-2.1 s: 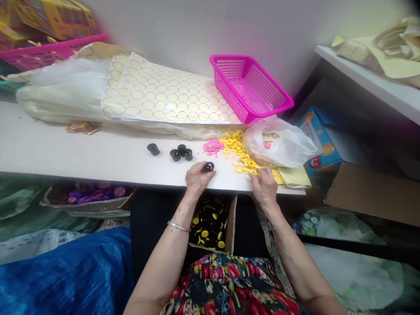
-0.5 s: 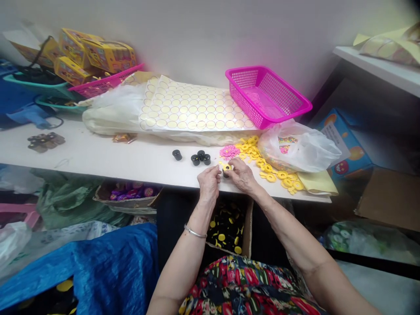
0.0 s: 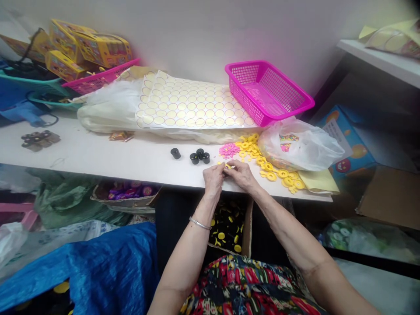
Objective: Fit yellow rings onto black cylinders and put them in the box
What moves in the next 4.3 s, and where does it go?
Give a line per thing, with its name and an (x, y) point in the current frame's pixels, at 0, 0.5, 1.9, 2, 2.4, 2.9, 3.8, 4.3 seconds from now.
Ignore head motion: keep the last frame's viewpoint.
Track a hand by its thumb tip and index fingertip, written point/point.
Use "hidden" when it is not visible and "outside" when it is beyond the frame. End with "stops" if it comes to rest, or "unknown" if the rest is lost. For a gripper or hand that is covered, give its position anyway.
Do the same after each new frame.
black plastic cylinder: (226, 171) (226, 174) (248, 217) (250, 218) (248, 219) (250, 221) hidden hidden
yellow plastic ring: (228, 166) (226, 170) (249, 216) (250, 216) (249, 218) (250, 220) hidden hidden
left hand: (226, 163)/(226, 168) (226, 162)/(225, 170) (255, 230)/(256, 219) (257, 231)/(258, 221) (254, 234)/(255, 220) (253, 230)/(255, 220) (200, 163)/(190, 154) (203, 168)/(198, 161)
right hand: (226, 168)/(226, 168) (226, 163)/(226, 168) (252, 223)/(241, 212) (253, 225)/(241, 212) (251, 227)/(239, 214) (252, 236)/(239, 213) (224, 239)/(219, 238) unknown

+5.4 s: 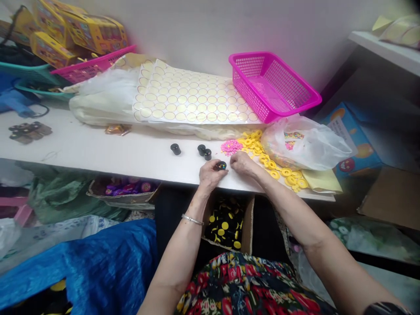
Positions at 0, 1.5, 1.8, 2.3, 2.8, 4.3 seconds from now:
black plastic cylinder: (220, 165) (218, 167) (220, 167) (222, 168) (220, 168) (222, 174)
yellow plastic ring: hidden hidden hidden (234, 154) (223, 166) (225, 166)
left hand: (227, 170)/(221, 162) (225, 170)/(225, 165) (227, 172)/(222, 164) (229, 174)/(224, 165) (223, 172)/(223, 166) (224, 162)/(223, 168)
right hand: (234, 166)/(231, 168) (222, 165)/(220, 168) (234, 155)/(235, 154) (232, 157)/(235, 156) (224, 170)/(224, 170) (218, 169)/(223, 170)

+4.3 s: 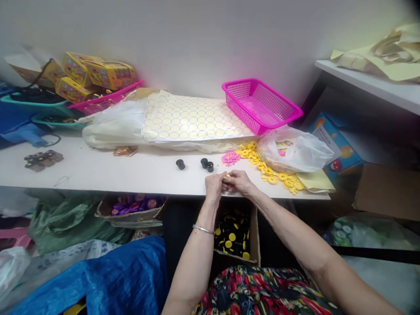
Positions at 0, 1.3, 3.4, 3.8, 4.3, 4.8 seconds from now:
black plastic cylinder: (226, 182) (252, 217) hidden hidden hidden hidden
yellow plastic ring: (228, 175) (252, 215) hidden hidden hidden hidden
black plastic cylinder: (180, 164) (180, 164) (180, 164) (193, 174) (229, 179) (230, 179)
left hand: (227, 171)/(226, 178) (258, 223)/(257, 213) (184, 168)/(173, 161) (200, 176)/(195, 170) (233, 184)/(229, 176) (236, 185)/(230, 175)
right hand: (222, 178)/(226, 179) (260, 233)/(243, 207) (221, 242)/(222, 236) (260, 185)/(257, 187) (273, 180)/(270, 179) (236, 163)/(233, 166)

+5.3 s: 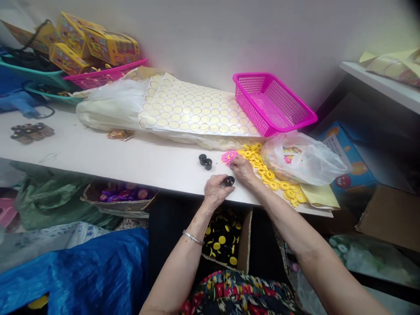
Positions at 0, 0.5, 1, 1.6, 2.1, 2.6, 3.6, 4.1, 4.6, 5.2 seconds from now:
yellow plastic ring: hidden hidden hidden hidden hidden hidden (272, 180) (252, 184) (233, 180) (231, 181)
left hand: (233, 189)/(229, 178) (233, 187)/(230, 179) (234, 187)/(231, 179) (235, 187)/(232, 182) (234, 187)/(232, 184) (234, 186)/(231, 181) (234, 187)/(228, 177) (232, 184)/(227, 176) (229, 176)/(226, 177) (230, 179)/(224, 178)
right hand: (232, 165)/(230, 167) (240, 173)/(236, 173) (243, 169)/(240, 171) (236, 175)/(234, 178) (232, 179)/(232, 183) (242, 176)/(240, 178) (275, 186)/(273, 185) (256, 187)/(255, 181) (232, 186)/(232, 179) (230, 182)/(229, 180)

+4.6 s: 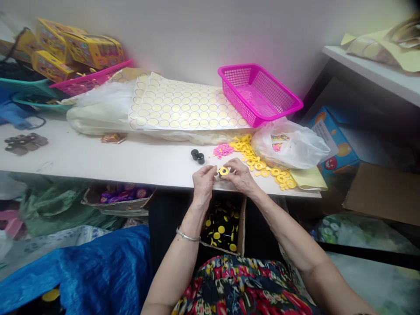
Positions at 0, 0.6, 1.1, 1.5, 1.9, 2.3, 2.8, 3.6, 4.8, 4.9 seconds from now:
black plastic cylinder: (222, 174) (222, 179) (222, 181) (223, 181) (220, 183) (223, 181) (224, 194) (226, 212) (221, 210) (224, 213)
yellow plastic ring: (224, 171) (223, 172) (221, 177) (222, 177) (219, 179) (223, 175) (227, 191) (230, 210) (223, 209) (226, 211)
left hand: (219, 167)/(217, 169) (221, 171)/(216, 170) (222, 166)/(217, 174) (222, 167)/(217, 174) (220, 168)/(217, 179) (221, 168)/(221, 179) (232, 197)/(229, 190) (239, 223)/(237, 214) (234, 220)/(235, 206) (232, 220)/(233, 207)
right hand: (223, 177)/(222, 170) (221, 173)/(220, 172) (218, 170)/(218, 173) (217, 171)/(220, 173) (219, 175)/(220, 176) (218, 176)/(221, 175) (226, 193)/(223, 189) (228, 212)/(221, 205) (222, 215)/(215, 203) (222, 219)/(213, 207)

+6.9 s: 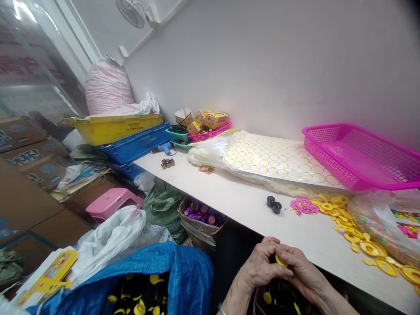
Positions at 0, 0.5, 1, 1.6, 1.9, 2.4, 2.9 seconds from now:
black plastic cylinder: (275, 259) (293, 259) (298, 261) (258, 203) (290, 256) (287, 278) hidden
yellow plastic ring: (280, 260) (293, 255) (299, 258) (259, 200) (292, 255) (288, 278) hidden
left hand: (298, 284)/(294, 263) (302, 271)/(296, 247) (312, 282)/(307, 256) (268, 207)/(261, 199) (295, 269)/(295, 252) (285, 277)/(289, 263) (283, 204)/(277, 192)
right hand: (277, 251)/(272, 256) (298, 270)/(283, 246) (295, 262)/(289, 255) (339, 261)/(336, 256) (320, 287)/(309, 264) (290, 289)/(289, 284) (286, 306)/(285, 304)

